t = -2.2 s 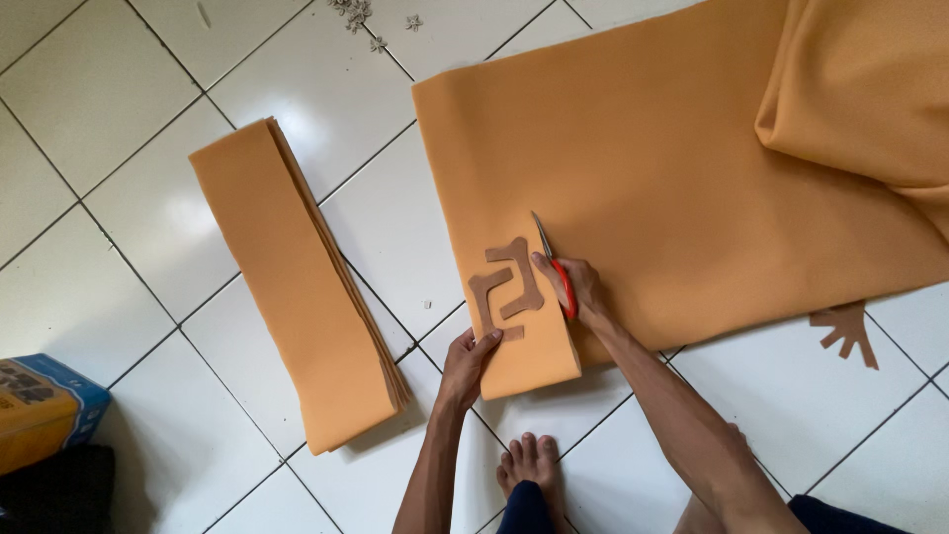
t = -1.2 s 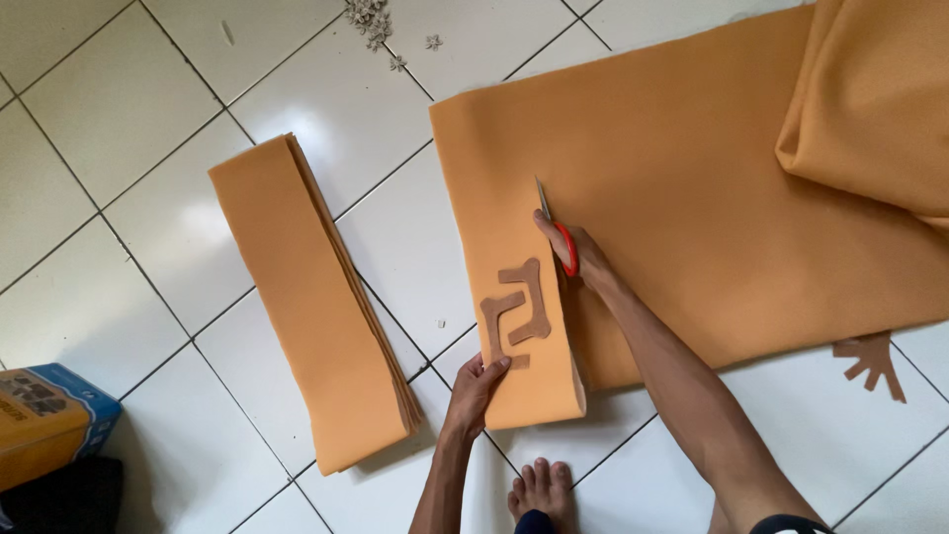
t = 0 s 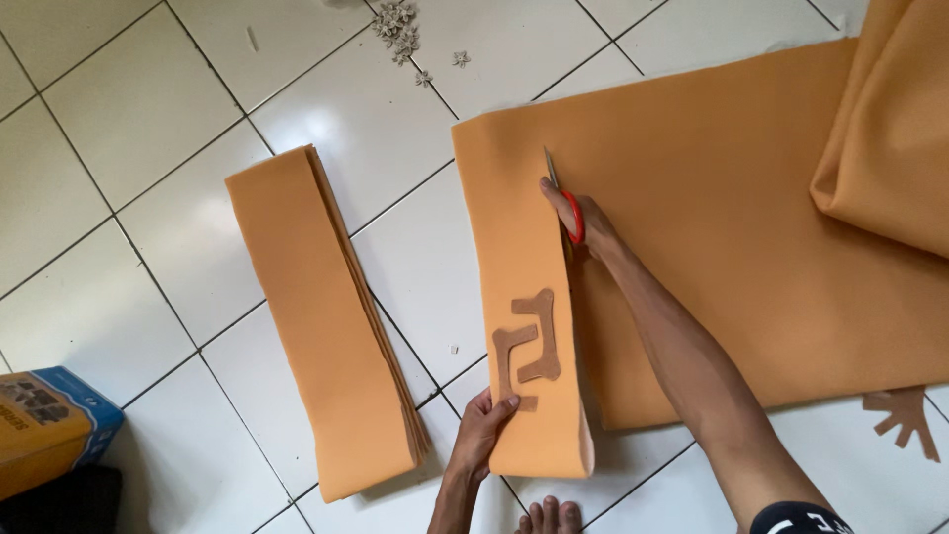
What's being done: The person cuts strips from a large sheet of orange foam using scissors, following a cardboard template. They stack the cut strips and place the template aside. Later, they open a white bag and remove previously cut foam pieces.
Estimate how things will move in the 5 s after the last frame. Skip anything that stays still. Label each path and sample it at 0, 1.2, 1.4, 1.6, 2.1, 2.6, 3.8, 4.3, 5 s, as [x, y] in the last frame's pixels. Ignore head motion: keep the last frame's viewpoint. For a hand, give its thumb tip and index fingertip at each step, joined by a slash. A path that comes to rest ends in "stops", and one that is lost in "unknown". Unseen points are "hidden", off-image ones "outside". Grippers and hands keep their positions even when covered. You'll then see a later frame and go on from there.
scissors with red and yellow handles: [565, 196] [553, 150] [555, 158] [571, 185] [580, 154] [550, 230] [419, 311] [448, 367] [502, 374]
stack of orange foam strips: [326, 322] [326, 322] [326, 322] [326, 322] [326, 322] [326, 322] [326, 322] [331, 319] [364, 330]
folded orange foam strip: hidden [514, 300] [512, 306] [505, 313] [507, 329] [527, 341] [317, 308] [320, 309] [336, 321]
brown U-shaped cardboard template: [503, 365] [497, 384] [487, 391] [476, 394] [478, 409] [508, 411] stops
brown U-shaped cardboard template: [547, 335] [547, 335] [526, 360] [517, 368] [521, 387] [548, 382] [535, 363] stops
left hand: [517, 396]/[524, 387] [511, 419]/[519, 403] [501, 423]/[508, 411] [490, 425]/[498, 415] [493, 437]/[498, 422] [527, 453]/[516, 427] [347, 429]/[342, 430] [378, 401]/[354, 410] [385, 386]/[402, 375]
right hand: [540, 180]/[552, 220] [527, 124]/[537, 161] [526, 152]/[561, 184] [557, 154]/[555, 198] [561, 141]/[576, 175] [539, 238]/[557, 225] [411, 322]/[423, 302] [446, 386]/[452, 363] [476, 393]/[492, 366]

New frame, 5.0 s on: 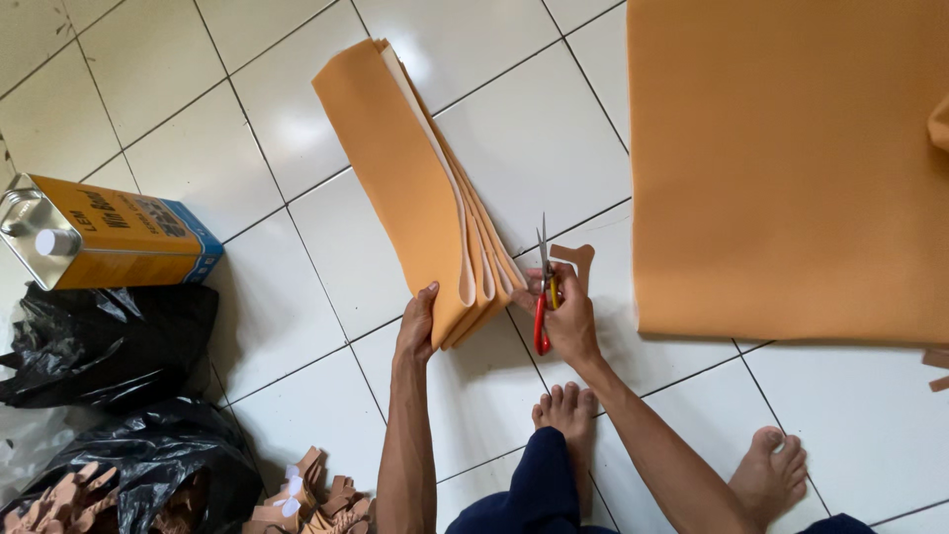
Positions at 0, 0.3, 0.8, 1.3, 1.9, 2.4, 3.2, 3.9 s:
scissors with red and yellow handles: [544, 282] [535, 289] [515, 289] [548, 293] [571, 273] [573, 292] [644, 326] [681, 302]
stack of orange foam strips: [427, 200] [429, 201] [432, 209] [415, 201] [401, 195] stops
folded orange foam strip: [403, 193] [409, 197] [417, 207] [403, 201] [389, 193] stops
brown U-shaped cardboard template: [541, 306] [541, 306] [541, 306] [541, 306] [541, 306] [551, 281] [560, 267] [614, 253]
brown U-shaped cardboard template: [580, 263] [580, 263] [580, 263] [580, 263] hidden hidden [629, 339] [574, 344]
left hand: [435, 277]/[451, 274] [443, 281]/[454, 280] [451, 276]/[458, 275] [427, 281]/[405, 286] [491, 272]/[470, 252] [553, 292]/[565, 294] [556, 271]/[561, 262] [603, 259]/[594, 269]
right hand: [517, 293]/[536, 275] [508, 301]/[536, 271] [489, 310]/[517, 270] [557, 309]/[554, 280] [572, 284]/[574, 264] [564, 294]/[572, 280] [639, 324]/[643, 310] [662, 307]/[695, 297]

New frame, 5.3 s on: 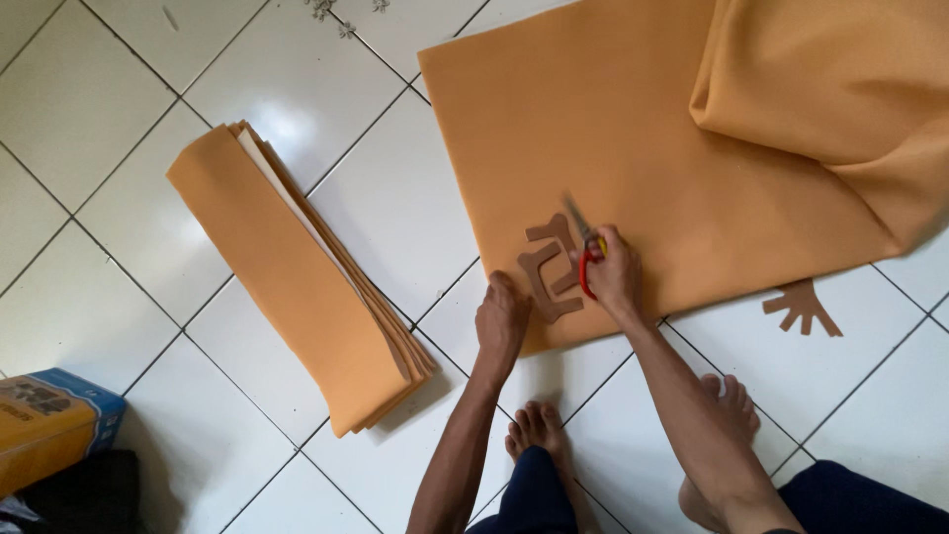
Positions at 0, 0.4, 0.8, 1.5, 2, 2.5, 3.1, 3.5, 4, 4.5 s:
scissors with red and yellow handles: [587, 245] [558, 265] [540, 270] [552, 270] [611, 417] [590, 388] [586, 385] [585, 374] [588, 358] [573, 325]
large orange foam sheet: [682, 156] [682, 156] [682, 156] [682, 156] [682, 156] [661, 193] [657, 196] [654, 193] [662, 189] [664, 177]
brown U-shaped cardboard template: [538, 286] [504, 289] [498, 295] [493, 300] [493, 300] [493, 300] [493, 300] [493, 300] [488, 303] [484, 303]
brown U-shaped cardboard template: [564, 245] [545, 251] [529, 260] [539, 264] stops
left hand: [527, 290]/[504, 283] [507, 298]/[488, 297] [498, 302]/[480, 300] [506, 346]/[494, 350] [545, 333]/[537, 323] [538, 335]/[535, 326] [537, 336]/[535, 328] [536, 337]/[534, 328] [519, 340]/[516, 328] [479, 336]/[499, 325]
right hand: [571, 254]/[593, 241] [543, 272]/[563, 257] [526, 281]/[546, 264] [536, 283]/[555, 271] [593, 403]/[595, 426] [574, 372]/[572, 394] [569, 373]/[574, 402] [571, 362]/[569, 388] [576, 339]/[566, 368] [555, 314]/[574, 346]

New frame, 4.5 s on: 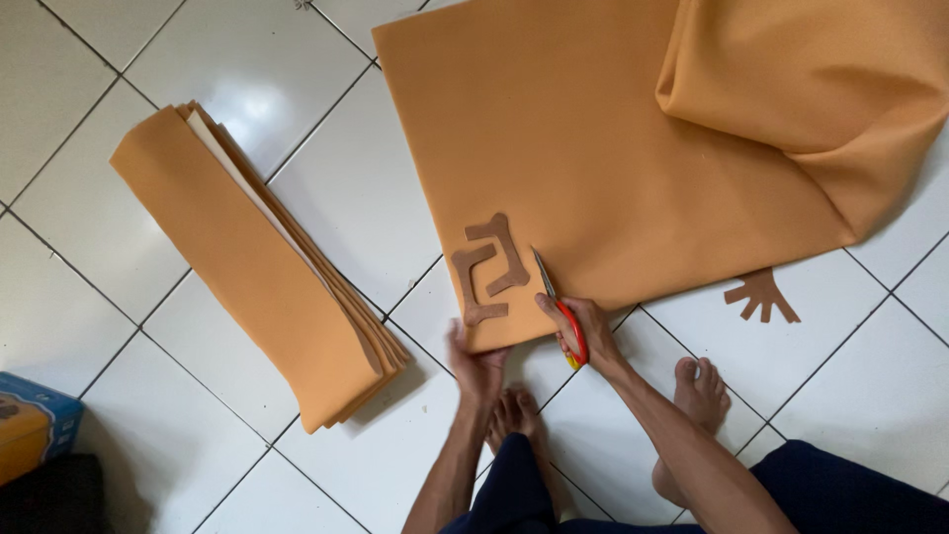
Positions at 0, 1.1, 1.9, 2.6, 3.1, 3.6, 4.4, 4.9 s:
scissors with red and yellow handles: [559, 307] [541, 251] [533, 232] [518, 190] [511, 176] [501, 159] [488, 113] [489, 120]
brown U-shaped cardboard template: [467, 286] [469, 289] [466, 297] [465, 304] [463, 309] [464, 314] [463, 322] [458, 329]
left hand: [463, 320]/[484, 308] [488, 308]/[489, 299] [487, 318]/[489, 308] [487, 328]/[489, 315] [485, 330]/[487, 319] [488, 338]/[490, 325] [490, 351]/[492, 336] [486, 359]/[487, 343]
right hand: [540, 297]/[560, 328] [522, 242]/[529, 273] [516, 217]/[514, 240] [496, 179]/[505, 210] [489, 160]/[494, 190] [479, 147]/[500, 185] [458, 93]/[472, 115] [463, 89]/[471, 137]

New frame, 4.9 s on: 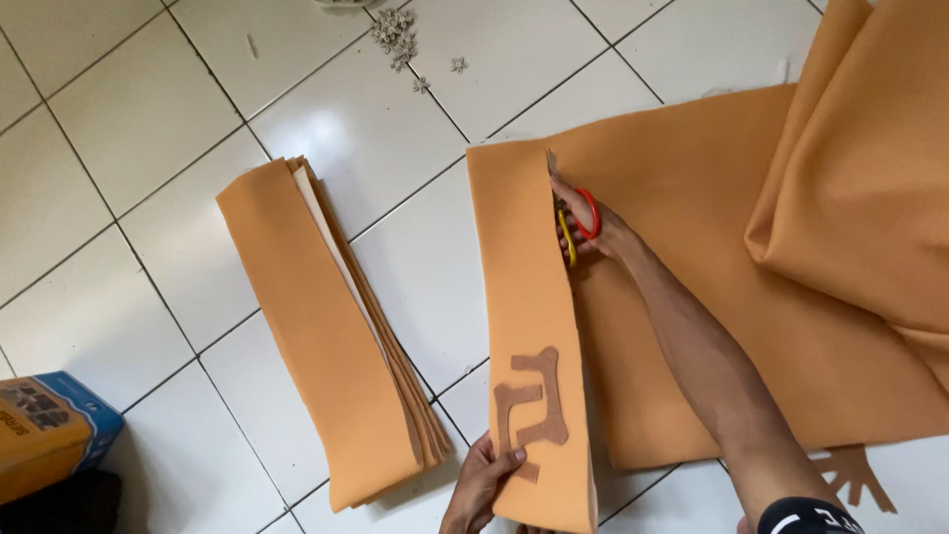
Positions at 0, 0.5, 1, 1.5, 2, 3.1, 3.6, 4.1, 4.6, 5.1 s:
scissors with red and yellow handles: [571, 208] [577, 203] [599, 187] [685, 157] [786, 233] [370, 235] [539, 360] [513, 385] [483, 371] [475, 387]
stack of orange foam strips: [334, 331] [334, 331] [334, 331] [334, 331] [334, 331] [334, 331] [332, 320] [337, 315] [347, 317] [352, 317]
folded orange foam strip: [531, 329] [526, 338] [581, 296] [611, 248] [634, 144] [337, 323] [328, 316] [315, 309] [324, 311] [329, 313]
brown U-shaped cardboard template: [504, 423] [498, 431] [486, 427] stops
left hand: [523, 451]/[526, 431] [520, 461]/[524, 440] [546, 443]/[560, 451] [601, 388]/[607, 380] [595, 327]/[557, 284] [422, 448]/[433, 443] [407, 407]/[366, 418] [357, 395]/[383, 378] [372, 396]/[396, 375] [387, 394]/[411, 380]
right hand: [552, 176]/[548, 219] [550, 209]/[584, 206] [587, 197]/[605, 181] [645, 178]/[674, 157] [675, 135]/[709, 107] [364, 255]/[372, 232] [555, 361]/[534, 341] [493, 402]/[501, 382] [459, 383]/[473, 368] [452, 400]/[476, 378]

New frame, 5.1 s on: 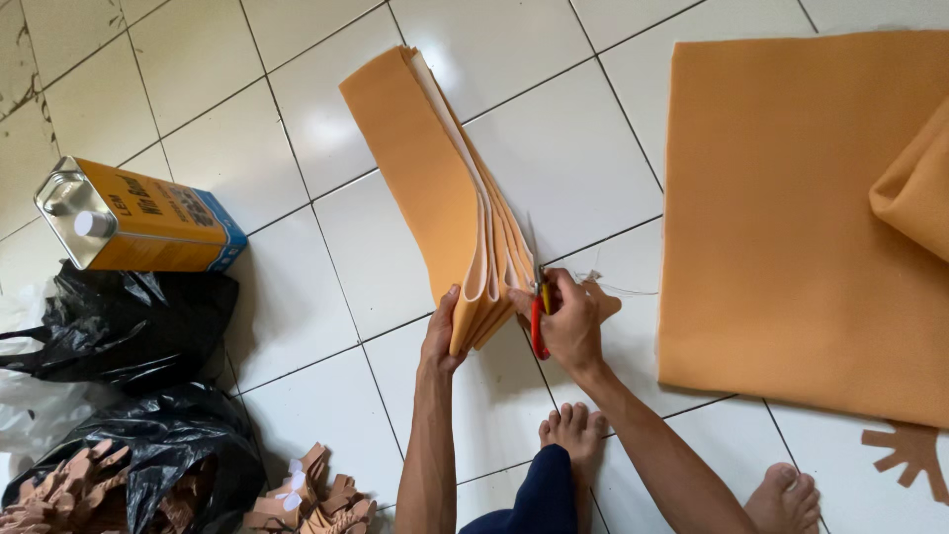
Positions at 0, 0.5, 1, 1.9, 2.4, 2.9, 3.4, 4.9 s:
scissors with red and yellow handles: [537, 291] [531, 303] [655, 308] [619, 312] [811, 276] outside outside outside
large orange foam sheet: [808, 223] [808, 223] [808, 223] [808, 223] [737, 207] [844, 242] [836, 274] [776, 207]
stack of orange foam strips: [442, 200] [443, 202] [409, 188] stops
folded orange foam strip: [423, 193] [426, 197] [396, 185] stops
left hand: [452, 287]/[474, 284] [461, 292]/[475, 289] [408, 286]/[373, 274] [486, 263]/[469, 257] [607, 317]/[586, 270] [583, 301]/[557, 253] [524, 295]/[497, 250] [554, 265]/[542, 253]
right hand: [514, 295]/[539, 284] [496, 308]/[527, 292] [639, 309]/[665, 301] [599, 326]/[612, 305] [787, 287]/[816, 266] outside outside outside

